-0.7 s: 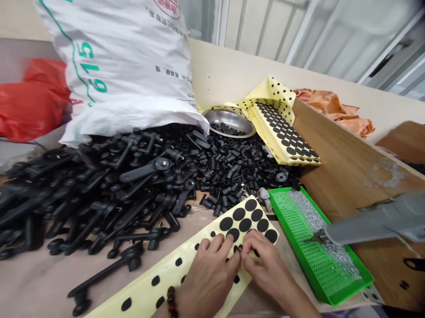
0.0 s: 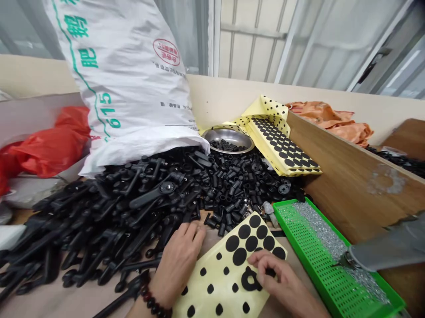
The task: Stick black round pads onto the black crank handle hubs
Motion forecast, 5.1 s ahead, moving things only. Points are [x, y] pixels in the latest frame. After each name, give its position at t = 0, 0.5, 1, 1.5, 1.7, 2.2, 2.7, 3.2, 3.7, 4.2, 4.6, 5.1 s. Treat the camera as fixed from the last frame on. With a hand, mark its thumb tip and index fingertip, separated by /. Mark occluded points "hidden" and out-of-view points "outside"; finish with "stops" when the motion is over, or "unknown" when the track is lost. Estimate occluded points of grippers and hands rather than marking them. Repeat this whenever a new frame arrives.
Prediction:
yellow pad backing sheet: [212, 283] [212, 283] [212, 283] [212, 283] [212, 283] [212, 283] [212, 283] [212, 283] [212, 283] outside outside outside
black crank handle: hidden [209, 249] [209, 246] [236, 268] [239, 266] [238, 268] [239, 268] [240, 269] hidden hidden hidden hidden
black round pad: [250, 280] [255, 273] [259, 271] [259, 257] [252, 263] [249, 263] [247, 265] [246, 268] hidden hidden hidden hidden
black round pad: [240, 256] [240, 256] [240, 256] [240, 256] [240, 256] [240, 256] [240, 256] [240, 256] [240, 256] [240, 256] [240, 256] [250, 275]
left hand: [193, 238]/[205, 235] [210, 283]/[226, 281] [207, 257]/[213, 232] [231, 293]/[244, 251] [237, 285]/[247, 255] [240, 280]/[250, 259] [247, 268]/[246, 259] [249, 267]/[248, 262] unknown
right hand: [258, 275]/[263, 283] [264, 267]/[270, 276] [268, 267]/[275, 274] [266, 255]/[270, 261] [261, 261]/[267, 266] [257, 263]/[263, 269] [257, 264]/[262, 270] [255, 266]/[259, 278] [259, 280]/[256, 276] [262, 273]/[255, 273] [262, 271]/[258, 270] [262, 273]/[260, 276]

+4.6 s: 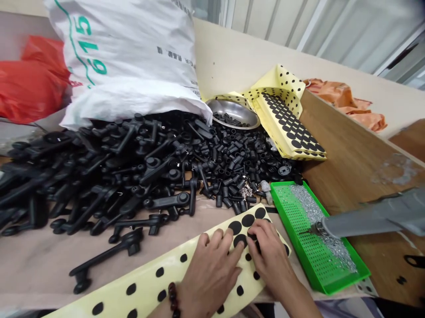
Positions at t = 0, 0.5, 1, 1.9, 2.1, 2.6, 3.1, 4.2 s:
yellow pad backing sheet: [176, 276] [173, 278] [173, 279] [195, 276] stops
black crank handle: [106, 256] [106, 256] [106, 256] [131, 243] [191, 246] [218, 247] stops
black round pad: [240, 241] [241, 241] [241, 243] [232, 250] [234, 247] [232, 247] [231, 245] [229, 244]
left hand: [240, 265]/[242, 246] [242, 265]/[242, 241] [239, 267]/[239, 248] [134, 253]/[139, 230] [195, 249]/[201, 232] [222, 255]/[234, 240] [220, 250]/[233, 235] [227, 243]/[230, 236]
right hand: [251, 239]/[247, 238] [251, 241]/[249, 243] [248, 244]/[250, 251] [242, 249]/[248, 254] [243, 246]/[249, 251] [244, 245]/[248, 249] [242, 242]/[248, 247] [238, 243]/[243, 249]

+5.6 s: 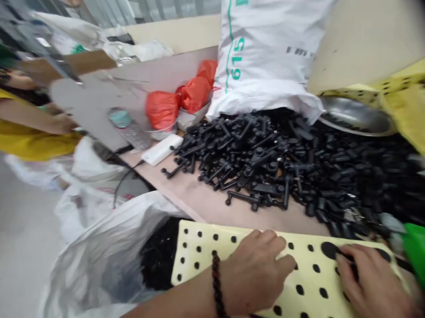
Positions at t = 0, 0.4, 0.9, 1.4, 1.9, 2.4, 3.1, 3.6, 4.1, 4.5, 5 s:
yellow pad backing sheet: [282, 269] [276, 253] [284, 252] [311, 260] stops
black crank handle: [244, 198] [244, 198] [244, 198] [248, 195] [282, 233] [309, 249] [307, 249] [306, 251] [305, 252] [300, 252] [282, 267]
black round pad: [330, 250] [330, 250] [329, 245] [329, 259] [347, 257] [331, 256] [329, 258] [328, 258] [328, 259] [323, 258] [298, 271]
left hand: [274, 267]/[279, 266] [308, 256]/[317, 255] [315, 253]/[324, 252] [263, 209]/[270, 205] [283, 234]/[288, 234] [308, 257]/[319, 251] [303, 257]/[326, 254] [309, 258]/[332, 260] [322, 259]/[324, 250] [320, 261]/[319, 249] [301, 263]/[303, 261]

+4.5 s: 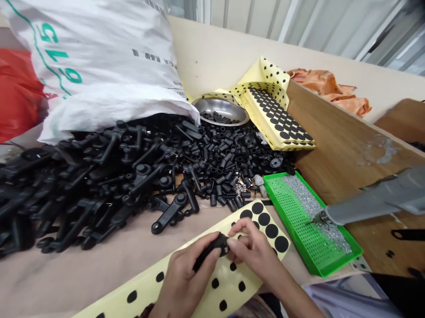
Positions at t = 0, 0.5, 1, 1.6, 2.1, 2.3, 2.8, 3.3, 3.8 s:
yellow pad backing sheet: [186, 276] [186, 276] [179, 277] [205, 255] [207, 252] [203, 260] stops
black crank handle: [209, 251] [192, 284] hidden hidden hidden hidden hidden hidden hidden
black crank handle: [169, 213] [169, 213] [169, 213] [169, 213] [169, 213] [169, 213] [176, 210] [175, 196] [220, 238]
black round pad: [222, 245] [200, 279] hidden hidden hidden hidden hidden hidden hidden
black round pad: hidden [252, 231] [252, 231] [249, 230] [250, 231] [256, 240] [240, 241] [233, 244] [234, 237]
left hand: [218, 250]/[220, 237] [198, 271]/[208, 261] unknown
right hand: [228, 240]/[232, 238] [230, 245]/[223, 252] [257, 233]/[250, 231] [258, 230]/[251, 232] [258, 233]/[256, 240] [256, 240]/[258, 247] [249, 239]/[253, 245] [242, 241]/[248, 245] [243, 233]/[249, 238]

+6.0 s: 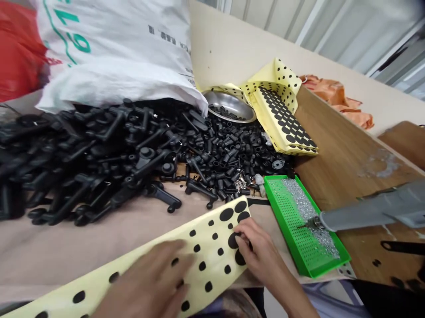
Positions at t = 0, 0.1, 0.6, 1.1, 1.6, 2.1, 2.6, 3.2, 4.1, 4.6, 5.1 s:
yellow pad backing sheet: [146, 274] [145, 271] [161, 257] [164, 253] [195, 247] [195, 247] [195, 247] [195, 247] [195, 247] [158, 277] [149, 282]
black crank handle: [201, 192] [201, 192] [201, 192] [201, 192] [201, 189] [196, 211] [215, 229] [213, 231] [209, 233] hidden hidden
black round pad: [234, 240] [234, 240] [236, 234] [235, 235] [238, 241] [244, 231] [229, 230] [225, 230] [220, 231] hidden hidden
black round pad: [240, 257] [240, 257] [240, 257] [240, 257] [240, 257] [240, 257] [240, 257] [240, 257] [240, 257] [233, 258] [228, 258]
left hand: [186, 282]/[199, 261] [213, 266]/[228, 255] [233, 253]/[235, 242] [235, 255]/[231, 242] [204, 192]/[198, 176] [203, 207]/[203, 189] [217, 234]/[225, 221] [216, 238]/[229, 222] [219, 232]/[222, 227] unknown
right hand: [241, 238]/[234, 238] [242, 235]/[234, 234] [247, 236]/[241, 240] [246, 234]/[243, 241] [246, 245]/[250, 253] [253, 231]/[257, 239] [239, 230]/[243, 235] [234, 230]/[239, 235] [238, 221]/[233, 222] [228, 270]/[218, 268] [241, 256]/[234, 256]

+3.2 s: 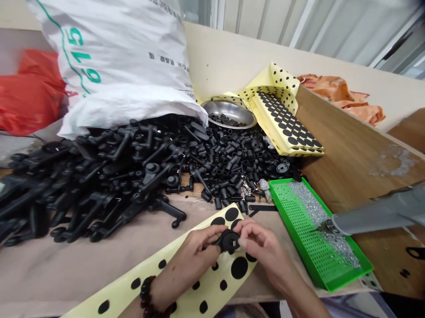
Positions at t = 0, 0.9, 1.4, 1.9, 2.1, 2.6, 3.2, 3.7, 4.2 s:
yellow pad backing sheet: [169, 274] [169, 274] [163, 296] [155, 301] [155, 297] outside [160, 284] stops
black crank handle: [169, 210] [169, 210] [169, 210] [169, 210] [169, 210] [169, 210] [177, 225] [203, 246] [204, 249]
black round pad: [239, 268] [239, 268] [237, 270] [235, 271] [235, 269] [230, 296] [217, 260] [214, 246] [212, 248]
left hand: [222, 249]/[234, 232] [225, 243]/[227, 238] unknown
right hand: [239, 241]/[245, 246] [243, 231]/[238, 232] [236, 284]/[226, 282] [250, 268]/[242, 268] [250, 262]/[245, 266] [245, 278]/[247, 287] [232, 251]/[239, 259] [225, 243]/[232, 248] [225, 246]/[230, 250]

